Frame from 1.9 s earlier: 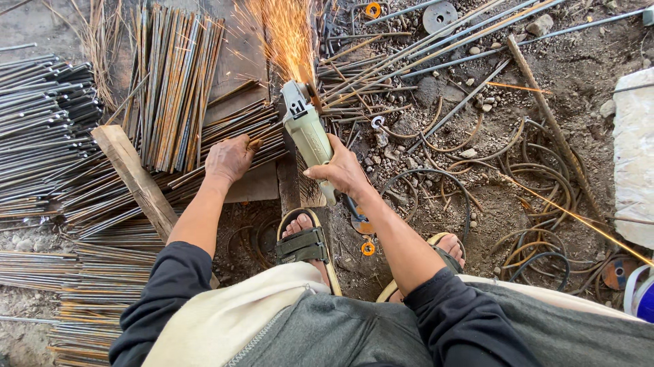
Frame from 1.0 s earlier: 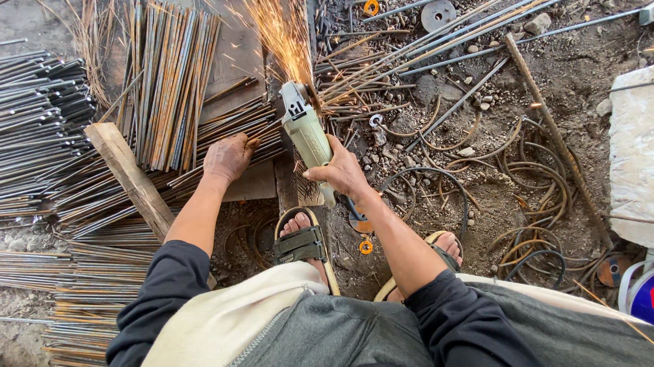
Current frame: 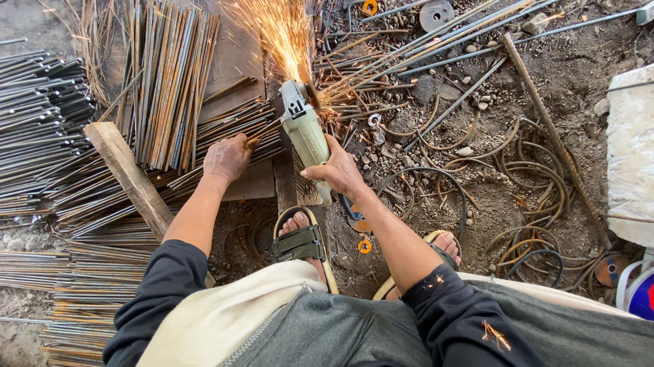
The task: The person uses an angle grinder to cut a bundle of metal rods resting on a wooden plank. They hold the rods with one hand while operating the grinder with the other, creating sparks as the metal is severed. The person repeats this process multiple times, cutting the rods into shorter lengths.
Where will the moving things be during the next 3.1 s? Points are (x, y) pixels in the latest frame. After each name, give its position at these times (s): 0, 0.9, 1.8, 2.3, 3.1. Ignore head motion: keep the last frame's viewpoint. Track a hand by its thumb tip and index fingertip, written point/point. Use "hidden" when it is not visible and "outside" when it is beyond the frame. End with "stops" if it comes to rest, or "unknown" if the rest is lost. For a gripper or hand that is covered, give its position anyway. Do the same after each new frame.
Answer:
pale green angle grinder: (306, 136) (306, 137) (310, 115) (314, 110) (343, 104)
small bundle of thin metal rods: (263, 131) (262, 135) (195, 118) hidden hidden
left hand: (256, 141)/(242, 150) (256, 142)/(246, 152) (171, 94)/(173, 99) unknown
right hand: (299, 174)/(316, 138) (296, 175)/(316, 136) (297, 152)/(318, 122) (299, 145)/(321, 119) (326, 140)/(346, 115)

